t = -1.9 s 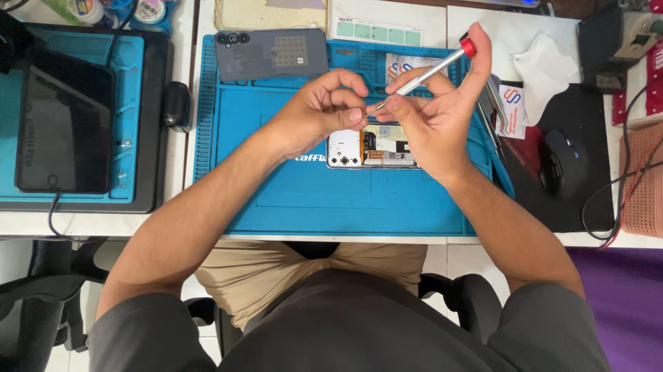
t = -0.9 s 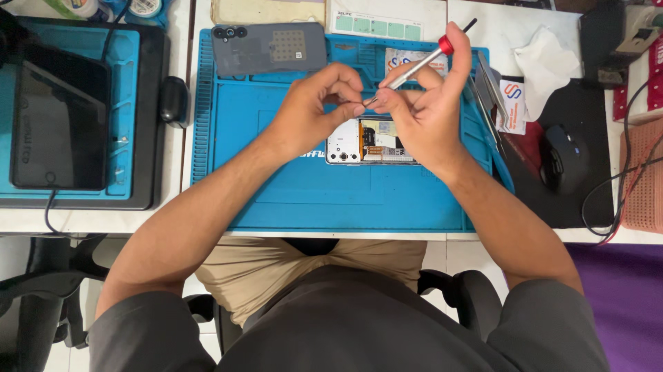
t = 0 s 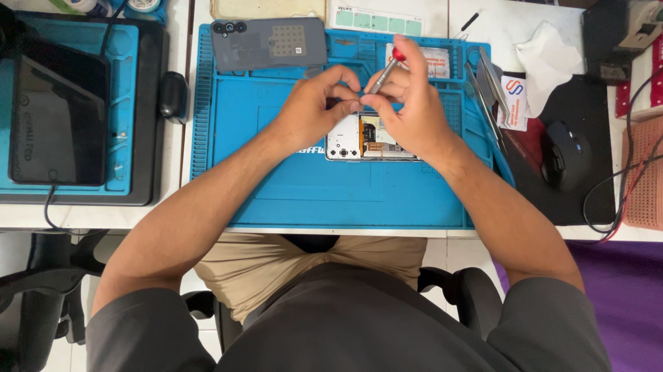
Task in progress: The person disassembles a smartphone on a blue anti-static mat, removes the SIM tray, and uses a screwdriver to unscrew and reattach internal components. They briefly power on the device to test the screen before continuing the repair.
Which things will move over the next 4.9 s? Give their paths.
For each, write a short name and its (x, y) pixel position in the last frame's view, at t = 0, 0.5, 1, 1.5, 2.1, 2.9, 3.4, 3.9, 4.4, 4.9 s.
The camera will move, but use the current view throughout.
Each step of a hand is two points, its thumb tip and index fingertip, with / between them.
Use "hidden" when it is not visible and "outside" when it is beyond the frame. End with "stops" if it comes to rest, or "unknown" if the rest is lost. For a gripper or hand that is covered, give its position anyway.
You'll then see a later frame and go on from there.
silver screwdriver with red cap: (382, 77) (372, 90) (374, 91) (369, 92) (368, 90) stops
left hand: (357, 106)/(355, 90) (348, 99)/(347, 84) (337, 90)/(335, 77) (335, 74)/(342, 63) (332, 80)/(340, 67) (334, 78)/(339, 75) (335, 80)/(343, 75) (334, 86)/(341, 81) (339, 172)/(349, 108) (339, 173)/(349, 107)
right hand: (366, 100)/(397, 39) (377, 92)/(382, 61) (366, 88)/(372, 63) (365, 86)/(357, 65) (365, 85)/(361, 67) (375, 88)/(359, 62) (370, 92)/(356, 63) (371, 93)/(357, 64) (367, 100)/(361, 67) (366, 106)/(365, 59)

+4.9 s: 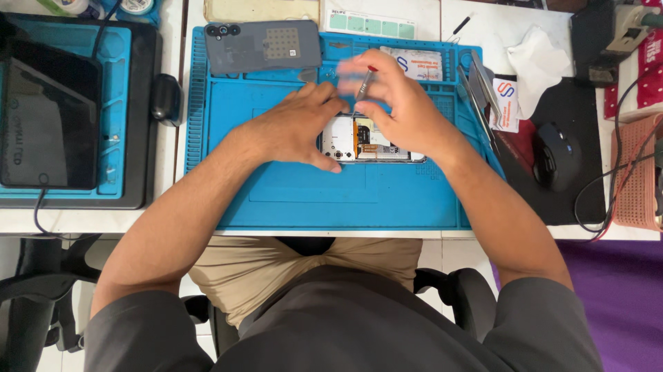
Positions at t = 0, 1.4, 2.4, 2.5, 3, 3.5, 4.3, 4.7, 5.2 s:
silver screwdriver with red cap: (364, 89) (385, 64) (436, 103) stops
opened smartphone without back cover: (373, 139) (373, 139) (373, 93) (370, 97) (377, 98) (381, 95) (381, 95) (380, 96) (378, 99)
left hand: (334, 175)/(343, 110) (332, 172)/(344, 110) (340, 70)/(342, 35) (334, 65)/(341, 30) (344, 85)/(352, 47) (347, 96)/(351, 40) (345, 97)/(351, 42) (345, 97)/(348, 43) (358, 101)/(350, 49)
right hand: (360, 108)/(359, 61) (374, 87)/(392, 30) (430, 61)/(345, 83) (422, 63)/(339, 85) (432, 66)/(347, 82) (438, 65)/(354, 85) (436, 66)/(351, 80) (437, 66)/(353, 79) (428, 68)/(355, 73)

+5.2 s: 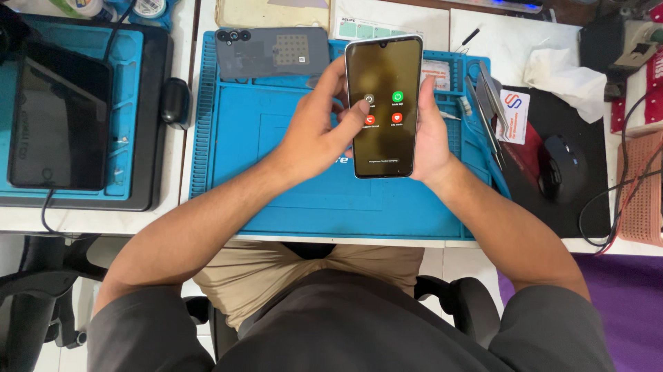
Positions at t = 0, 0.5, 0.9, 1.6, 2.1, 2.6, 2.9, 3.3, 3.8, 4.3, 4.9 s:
silver screwdriver with red cap: (445, 115) (445, 115) (445, 115) (445, 115) (445, 115) (445, 115) (423, 109) (433, 80) (421, 72) (386, 141) (392, 120)
opened smartphone without back cover: (384, 107) (382, 108) (380, 110) (381, 108) (375, 105) (359, 146) (368, 156) (366, 159) (364, 158) (364, 158) (375, 142)
left hand: (365, 109)/(358, 57) (359, 100)/(356, 60) (372, 112)/(353, 60) (358, 106)/(354, 62) (315, 51)/(348, 73) (329, 121)/(342, 119) (336, 137)/(348, 128) (333, 142)/(343, 129) (332, 78)/(332, 71) (330, 79)/(330, 76) (329, 76)/(329, 68)
right hand: (435, 79)/(362, 80) (434, 79)/(355, 84) (429, 80)/(357, 82) (432, 79)/(358, 80) (391, 133)/(377, 92) (365, 154)/(371, 113) (431, 114)/(429, 100) (437, 88)/(438, 73) (421, 77)/(414, 63) (377, 195)/(386, 134) (382, 173)/(391, 116)

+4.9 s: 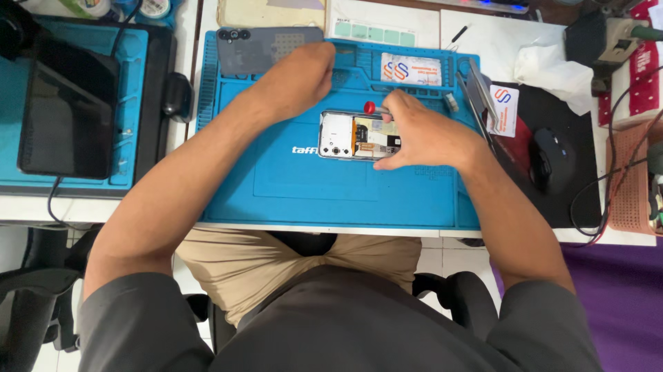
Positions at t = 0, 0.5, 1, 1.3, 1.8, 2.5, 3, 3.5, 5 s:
silver screwdriver with red cap: (385, 111) (418, 69) (407, 85) (406, 89) (404, 92) (411, 86) (406, 89) (397, 93) (362, 106)
left hand: (326, 75)/(326, 68) (338, 103)/(334, 82) (350, 116)/(348, 94) (350, 118)/(348, 94) (349, 114)/(348, 92) (347, 112)/(345, 88) (345, 113)/(345, 91) (347, 111)/(341, 93) (350, 127)/(350, 112)
right hand: (378, 168)/(387, 113) (426, 62)/(417, 69) (387, 95)/(403, 78) (384, 100)/(400, 85) (377, 106)/(395, 91) (388, 94)/(406, 82) (382, 100)/(399, 86) (372, 106)/(388, 92) (357, 124)/(358, 87)

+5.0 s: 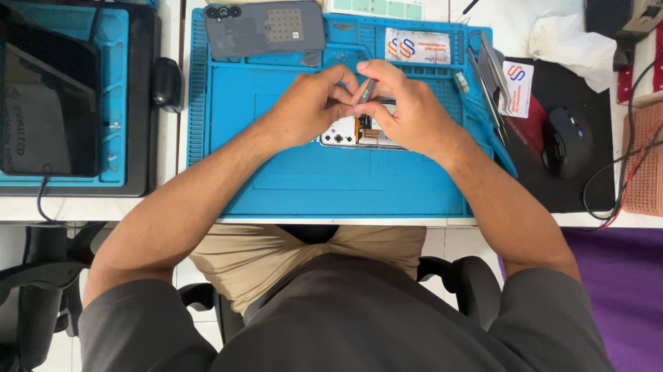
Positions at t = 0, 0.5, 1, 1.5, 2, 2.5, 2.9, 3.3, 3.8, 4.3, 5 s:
left hand: (353, 110)/(352, 95) (354, 110)/(352, 93) (354, 105)/(346, 87) (350, 100)/(346, 80) (345, 98)/(348, 78) (346, 98)/(347, 79) (339, 90)/(339, 70) (335, 87)/(332, 68) stops
right hand: (360, 108)/(361, 68) (364, 92)/(369, 61) (361, 102)/(363, 65) (360, 100)/(368, 57) (358, 103)/(363, 62) (358, 101)/(366, 62) (357, 102)/(367, 62) (365, 94)/(371, 61) (359, 99)/(361, 62) (354, 104)/(362, 64) (359, 109)/(365, 66)

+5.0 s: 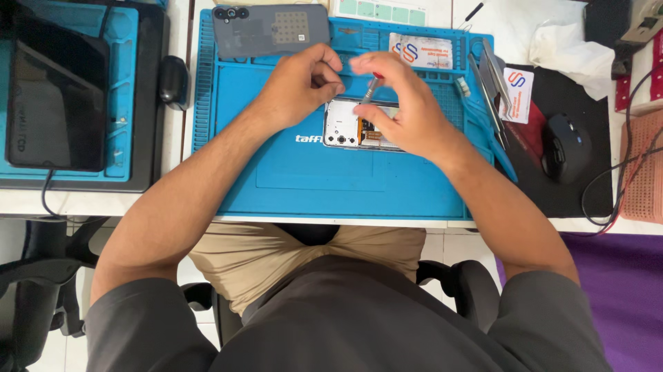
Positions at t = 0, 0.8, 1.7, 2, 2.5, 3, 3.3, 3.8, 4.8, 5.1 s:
silver screwdriver with red cap: (370, 92) (371, 92) (370, 93) (371, 93) (375, 87) (374, 90) (377, 89) (372, 92) (376, 87) (389, 38)
left hand: (338, 89)/(335, 71) (337, 89)/(335, 71) (339, 90)/(335, 71) (338, 93)/(337, 73) (336, 80)/(335, 68) (331, 77)/(334, 64) (333, 88)/(332, 68) (333, 90)/(332, 71) (332, 85)/(333, 71) (337, 90)/(338, 70)
right hand: (361, 111)/(369, 69) (355, 106)/(364, 66) (352, 106)/(361, 68) (370, 103)/(372, 64) (371, 95)/(378, 57) (363, 100)/(372, 64) (358, 95)/(378, 59) (366, 102)/(372, 62) (367, 101)/(386, 53) (382, 49)/outside

